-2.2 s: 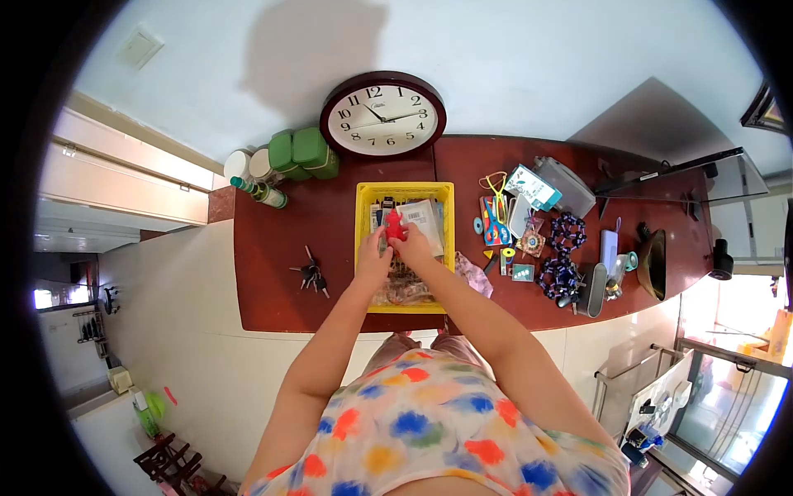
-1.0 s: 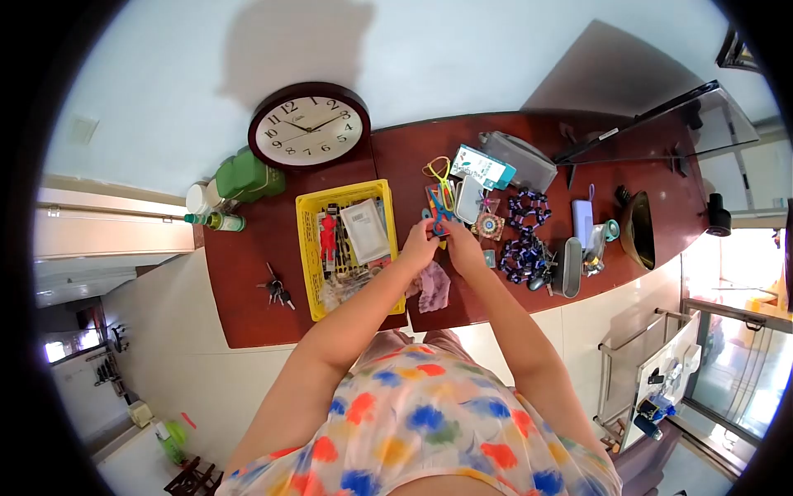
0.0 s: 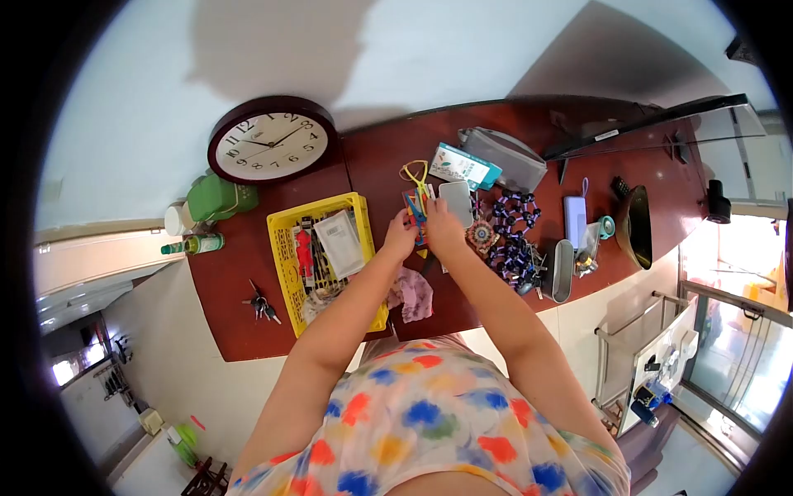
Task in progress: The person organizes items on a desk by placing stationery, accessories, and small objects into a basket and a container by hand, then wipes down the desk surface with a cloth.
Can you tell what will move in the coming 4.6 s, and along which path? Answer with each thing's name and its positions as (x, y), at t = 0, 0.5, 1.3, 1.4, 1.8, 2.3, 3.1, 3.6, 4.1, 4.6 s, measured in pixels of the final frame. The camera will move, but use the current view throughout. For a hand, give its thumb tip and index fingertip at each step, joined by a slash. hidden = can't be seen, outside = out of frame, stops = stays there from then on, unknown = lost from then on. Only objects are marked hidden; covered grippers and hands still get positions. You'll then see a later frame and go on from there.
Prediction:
blue-handled scissors: (416, 213) (411, 215) (412, 264) (412, 266) (405, 289) (399, 279) (371, 280) (325, 287) (333, 261) hidden
yellow-handled scissors: (416, 177) (403, 185) (402, 223) (403, 222) (389, 241) (383, 248) (350, 257) (303, 259) (319, 230) hidden
red and white box: (419, 207) (419, 207) (419, 207) (419, 207) (419, 207) (419, 207) (420, 203) (407, 205) (329, 251) (324, 241)
left hand: (414, 228)/(410, 209) (417, 227)/(412, 212) (412, 246)/(413, 236) (412, 247)/(413, 238) (401, 257)/(404, 251) (398, 267)/(402, 260) (368, 273)/(373, 264) (315, 274)/(324, 273) (326, 251)/(322, 233) (316, 255)/(328, 249)
right hand: (430, 224)/(432, 206) (426, 236)/(424, 212) (419, 265)/(415, 247) (420, 269)/(416, 254) (415, 297)/(414, 288) (409, 290)/(410, 283) (412, 230)/(413, 201) (399, 231)/(402, 203) (331, 276)/(334, 245) (324, 265)/(324, 237)

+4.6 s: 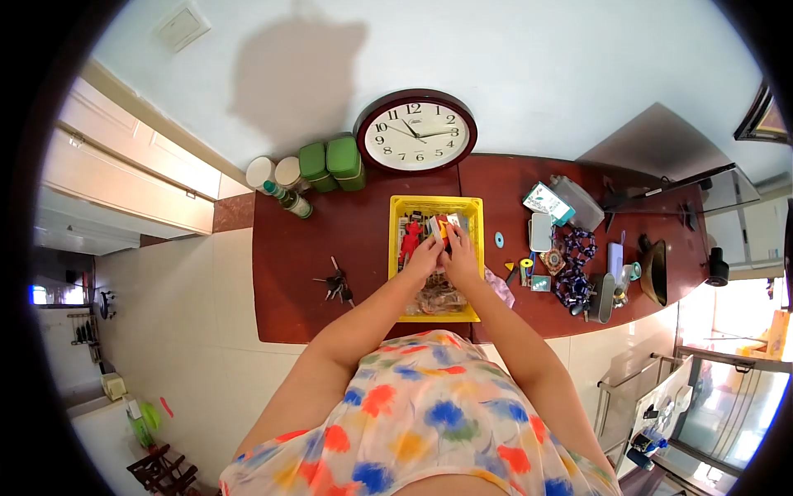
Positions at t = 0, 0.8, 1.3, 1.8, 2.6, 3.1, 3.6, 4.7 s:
left hand: (440, 240)/(447, 239) (437, 249)/(432, 221) (434, 246)/(432, 226) (444, 257)/(445, 237) (428, 270)/(431, 260) (428, 291)/(434, 285) (464, 276)/(468, 271) (515, 277)/(514, 261)
right hand: (442, 252)/(450, 227) (456, 253)/(454, 235) (456, 263)/(449, 240) (455, 263)/(456, 243) (462, 280)/(456, 274) (444, 284)/(440, 278) (532, 268)/(531, 262) (530, 273)/(533, 267)

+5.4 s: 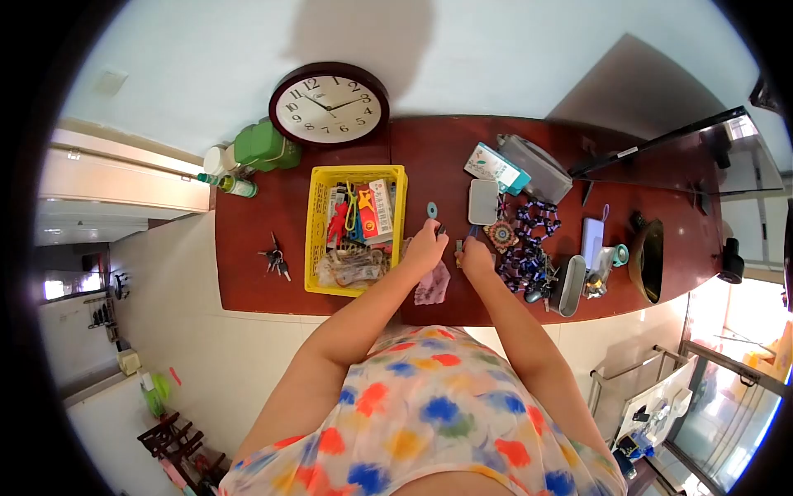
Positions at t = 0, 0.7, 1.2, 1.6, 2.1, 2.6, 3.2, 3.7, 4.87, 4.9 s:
small yellow and black tool: (440, 231) (341, 229) hidden hidden hidden hidden hidden hidden hidden hidden
small yellow tape roll: (460, 245) (449, 241) (374, 250) hidden hidden hidden hidden hidden hidden hidden
small blue oval item: (431, 210) (431, 210) (431, 210) (431, 210) (431, 210) hidden hidden (405, 230) (311, 249) (311, 249)
gray rectangular tin: (483, 202) (483, 202) (483, 202) (483, 202) (483, 202) (482, 202) (476, 202) (463, 213) (339, 198) (340, 198)
left hand: (442, 235)/(436, 228) (346, 235)/(344, 225) (336, 252)/(342, 239) (329, 261)/(334, 244) (365, 243)/(371, 228) (436, 220)/(442, 205) (433, 232)/(437, 228) (411, 231)/(408, 224) (301, 247)/(299, 242) (300, 248)/(297, 243)
right hand: (456, 254)/(467, 249) (442, 229)/(447, 232) (358, 243)/(362, 236) (353, 247)/(348, 243) (409, 242)/(407, 235) (479, 224)/(495, 214) (472, 220)/(494, 207) (468, 217)/(476, 224) (330, 227)/(331, 208) (330, 226)/(331, 207)

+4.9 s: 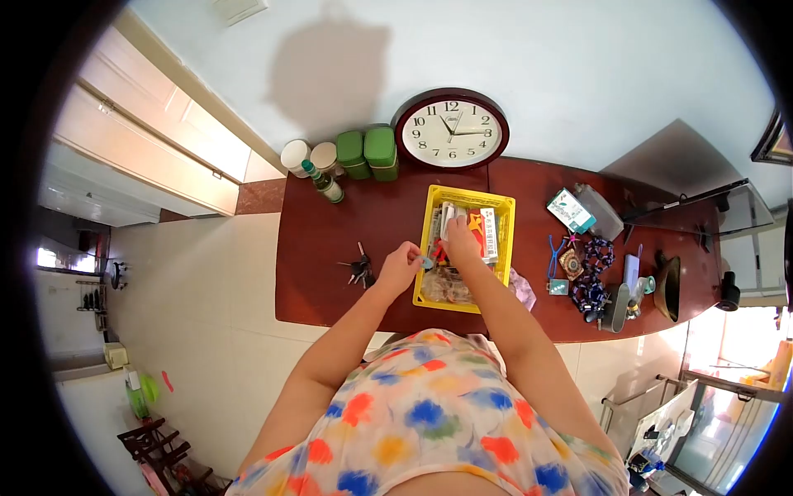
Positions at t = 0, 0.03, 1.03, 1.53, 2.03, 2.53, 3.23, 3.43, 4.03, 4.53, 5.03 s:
thin blue forked tool: (553, 257) (553, 257) (553, 257) (553, 257) (553, 257) (557, 250) (547, 258) (543, 254) (462, 254) (461, 244) (462, 246)
pink star-shaped spinner: (572, 239) (572, 239) (572, 239) (572, 239) (572, 239) hidden hidden hidden (530, 256) hidden hidden
left hand: (420, 260)/(417, 254) (418, 260)/(415, 255) (480, 259)/(485, 251) (541, 278)/(545, 276) (546, 267)/(547, 262) (556, 263)/(547, 253) (550, 269)/(540, 270) (548, 266)/(536, 269) (454, 261)/(454, 256) (449, 270)/(448, 258) (451, 282)/(453, 272)
right hand: (444, 244)/(450, 226) (444, 243)/(449, 225) (531, 295)/(532, 285) (559, 294)/(558, 286) (563, 276)/(566, 264) (579, 252)/(582, 240) (566, 240)/(567, 232) (562, 241)/(564, 231) (530, 262)/(533, 251) (480, 271)/(481, 259) (460, 275)/(465, 256)

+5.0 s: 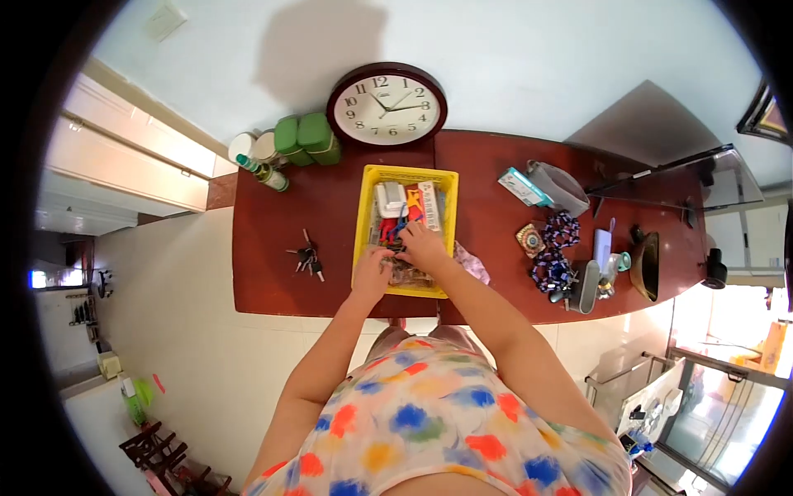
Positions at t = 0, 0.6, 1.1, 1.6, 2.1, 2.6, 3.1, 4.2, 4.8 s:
teal and white carton: (525, 188) (525, 188) (514, 191) (506, 227) (489, 215) (475, 216) (401, 212) hidden (425, 209)
gray mesh pouch: (559, 187) (559, 187) (559, 187) (559, 187) (557, 188) (554, 177) (525, 169) (418, 206) (384, 235)
left hand: (388, 265)/(390, 255) (445, 238)/(448, 228) (489, 226)/(492, 212) (507, 231)/(517, 216) (488, 227)/(489, 213) (474, 228)/(465, 212) (394, 221)/(384, 211) (361, 212)/(367, 203) (361, 257)/(361, 235)
right hand: (400, 257)/(403, 236) (497, 222)/(501, 209) (534, 201)/(535, 193) (530, 231)/(530, 218) (544, 200)/(554, 188) (542, 197)/(547, 187) (525, 205)/(527, 197) (426, 243)/(428, 240) (401, 252)/(391, 223)

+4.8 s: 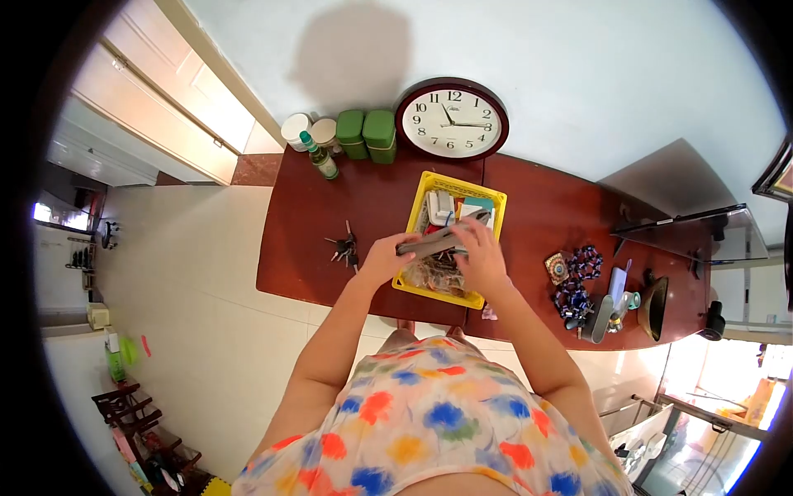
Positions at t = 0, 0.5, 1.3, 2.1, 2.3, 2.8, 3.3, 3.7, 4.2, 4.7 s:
gray mesh pouch: (440, 239) (438, 255) (432, 207) (424, 202) (423, 204) (424, 215) stops
ornate patterned coaster: (558, 268) (558, 268) (558, 268) (558, 268) (558, 268) (558, 268) (563, 269) (559, 270) (548, 256) (513, 272)
left hand: (414, 256)/(418, 235) (409, 245)/(419, 244) (418, 219)/(429, 198) (429, 230)/(436, 208) (426, 229)/(433, 209) (519, 270)/(532, 257) (559, 272)/(572, 265) (554, 271)/(566, 261) (544, 269)/(545, 248) (506, 282)/(502, 263)
right hand: (458, 257)/(456, 229) (465, 292)/(462, 279) (417, 257)/(426, 235) (432, 280)/(435, 249) (452, 279)/(452, 254) (558, 292)/(558, 290) (577, 297)/(577, 294) (576, 295)/(576, 292) (565, 299)/(565, 292) (524, 274)/(516, 268)

